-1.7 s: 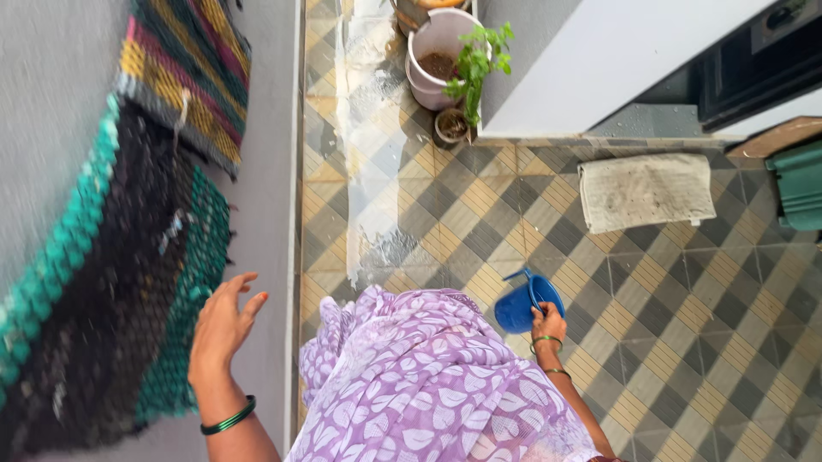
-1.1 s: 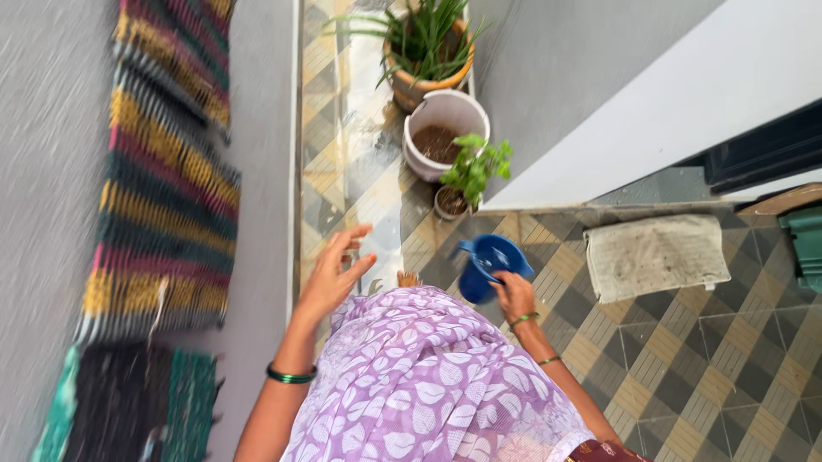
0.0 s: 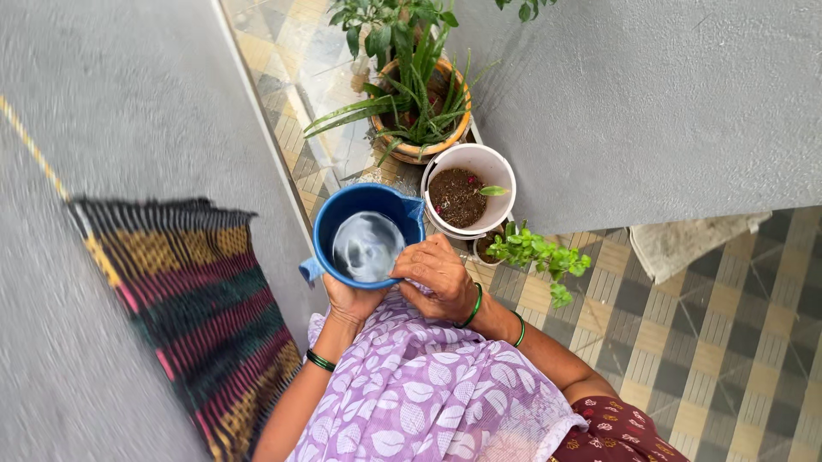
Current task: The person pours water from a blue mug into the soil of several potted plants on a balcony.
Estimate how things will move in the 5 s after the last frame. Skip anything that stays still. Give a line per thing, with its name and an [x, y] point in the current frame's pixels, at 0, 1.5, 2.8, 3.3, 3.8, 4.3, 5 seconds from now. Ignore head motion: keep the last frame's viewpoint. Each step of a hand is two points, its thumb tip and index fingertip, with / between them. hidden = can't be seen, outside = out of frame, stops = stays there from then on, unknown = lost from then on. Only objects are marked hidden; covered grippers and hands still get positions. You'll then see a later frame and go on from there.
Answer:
blue plastic mug: [366, 237] [392, 124] [347, 95] [367, 104] [395, 109] [388, 109] [355, 92]
left hand: [333, 246]/[368, 230] [328, 118]/[348, 108] [286, 92]/[328, 84] [299, 97]/[336, 95] [336, 88]/[357, 85] [323, 95]/[353, 100] [288, 93]/[329, 90]
right hand: [399, 284]/[396, 273] [434, 83]/[442, 101] [479, 34]/[473, 65] [472, 66]/[461, 80] [440, 85]/[447, 103] [439, 64]/[447, 83] [476, 6]/[483, 31]

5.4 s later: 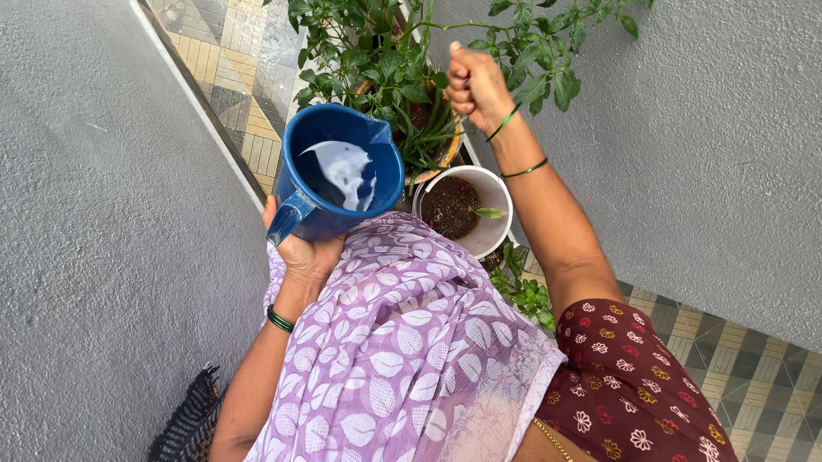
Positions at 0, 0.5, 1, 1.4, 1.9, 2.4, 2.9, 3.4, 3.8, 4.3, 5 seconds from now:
blue plastic mug: [338, 172] [346, 176] [363, 187] [364, 187] [337, 182] [323, 183] [328, 181] [328, 182] [334, 182] [345, 183] [364, 191]
left hand: [266, 198]/[311, 172] [273, 196]/[313, 173] [292, 196]/[320, 168] [296, 197]/[319, 170] [264, 206]/[311, 177] [253, 210]/[299, 179] [258, 208]/[304, 177] [260, 206]/[303, 175] [266, 204]/[309, 176] [271, 201]/[313, 174] [289, 198]/[328, 179]
right hand: [457, 43]/[470, 75] [451, 83]/[449, 110] [415, 121]/[415, 142] [404, 122]/[398, 136] [412, 85]/[427, 113] [474, 9]/[482, 38] [491, 33]/[498, 67] [486, 69]/[497, 104] [472, 85]/[466, 115] [461, 118]/[454, 132] [444, 130]/[430, 156]

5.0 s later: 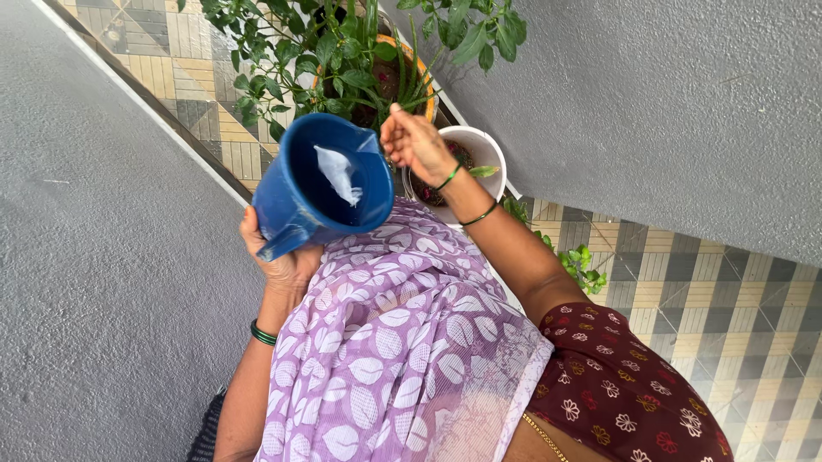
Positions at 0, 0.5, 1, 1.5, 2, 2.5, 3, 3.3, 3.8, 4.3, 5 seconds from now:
blue plastic mug: [324, 185] [319, 182] [281, 184] [282, 190] [273, 194] [288, 192] [319, 198] [307, 192] [264, 198] [272, 193] [267, 200]
left hand: [245, 207]/[285, 180] [239, 210]/[280, 182] [215, 231]/[264, 190] [212, 234]/[252, 191] [206, 241]/[246, 199] [216, 230]/[255, 193] [246, 221]/[273, 188] [229, 221]/[267, 191] [196, 247]/[241, 202] [208, 237]/[251, 198] [216, 237]/[256, 199]
right hand: [398, 105]/[390, 135] [368, 94]/[384, 125] [397, 16]/[417, 55] [329, 42]/[336, 76] [339, 13]/[339, 35] [399, 76]/[387, 92] [361, 118]/[380, 143] [347, 105]/[368, 131] outside/[322, 15] outside/[402, 14] [414, 67]/[415, 97]

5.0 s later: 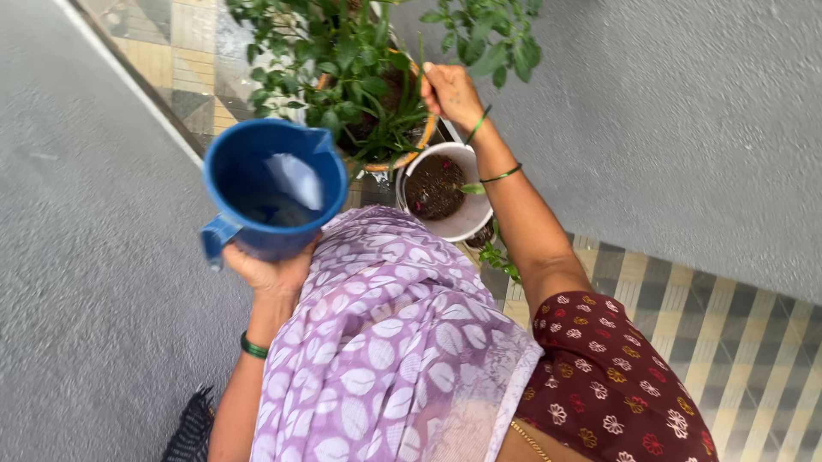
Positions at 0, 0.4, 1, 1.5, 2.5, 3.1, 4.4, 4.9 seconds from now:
blue plastic mug: [275, 191] [253, 189] [326, 193] [319, 196] [259, 201] [316, 206] [247, 211] [270, 200]
left hand: [222, 227]/[262, 190] [221, 229]/[264, 194] [256, 212]/[295, 180] [250, 222]/[287, 187] [218, 237]/[267, 198] [237, 234]/[279, 200] [191, 258]/[230, 215] [213, 237]/[253, 200]
right hand: [427, 66]/[426, 96] [442, 90]/[437, 95] [448, 136]/[431, 150] [379, 110]/[390, 136] [411, 76]/[406, 69] [370, 113]/[367, 133] [387, 29]/[406, 63] [437, 77]/[449, 110]

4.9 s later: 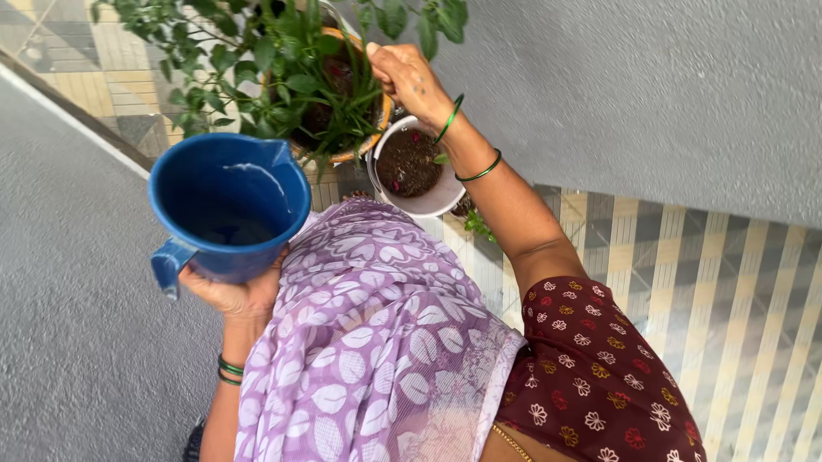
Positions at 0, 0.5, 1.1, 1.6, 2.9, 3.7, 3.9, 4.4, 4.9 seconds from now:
blue plastic mug: [230, 208] [227, 210] [272, 190] [312, 190] [364, 186] [302, 174] [303, 172] [316, 170] [306, 176]
left hand: [177, 256]/[215, 211] [177, 259]/[216, 212] [214, 226]/[259, 189] [237, 197]/[286, 173] [286, 182]/[335, 167] [219, 189]/[272, 161] [226, 185]/[278, 160] [251, 183]/[301, 163] [237, 193]/[289, 168]
right hand: [372, 46]/[394, 78] [416, 92]/[435, 121] [503, 144]/[503, 159] [527, 189]/[530, 185] [447, 131]/[451, 161] [480, 47]/[480, 82] [508, 64]/[508, 98] [516, 152]/[515, 182] [451, 153]/[449, 183]

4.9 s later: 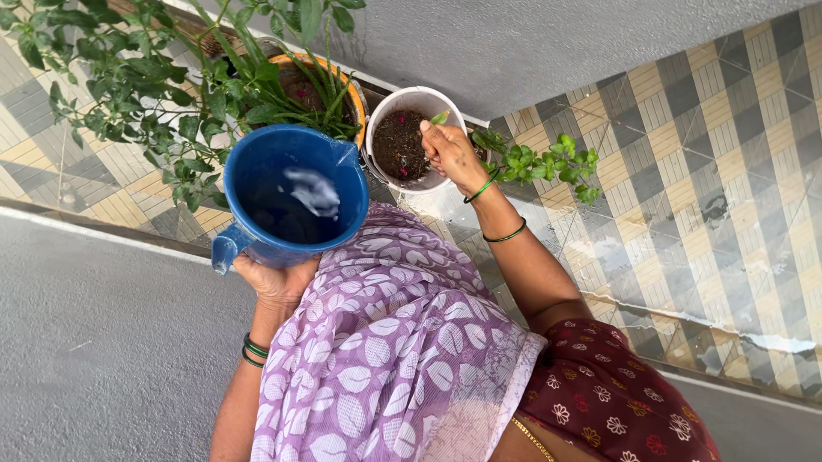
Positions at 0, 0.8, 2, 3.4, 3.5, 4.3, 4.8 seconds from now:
blue plastic mug: [294, 196] [338, 201] [339, 167] [359, 174] [346, 166] [334, 169] [345, 170]
left hand: [235, 235]/[279, 194] [263, 217]/[293, 183] [259, 190]/[315, 169] [282, 186]/[329, 171] [268, 187]/[321, 168] [255, 189]/[306, 168] [264, 188]/[316, 168]
right hand: [426, 122]/[436, 153] [399, 125]/[401, 149] [402, 77]/[414, 105] [411, 101]/[421, 127] [406, 85]/[416, 112] [480, 82]/[484, 104] [465, 130]/[469, 160]

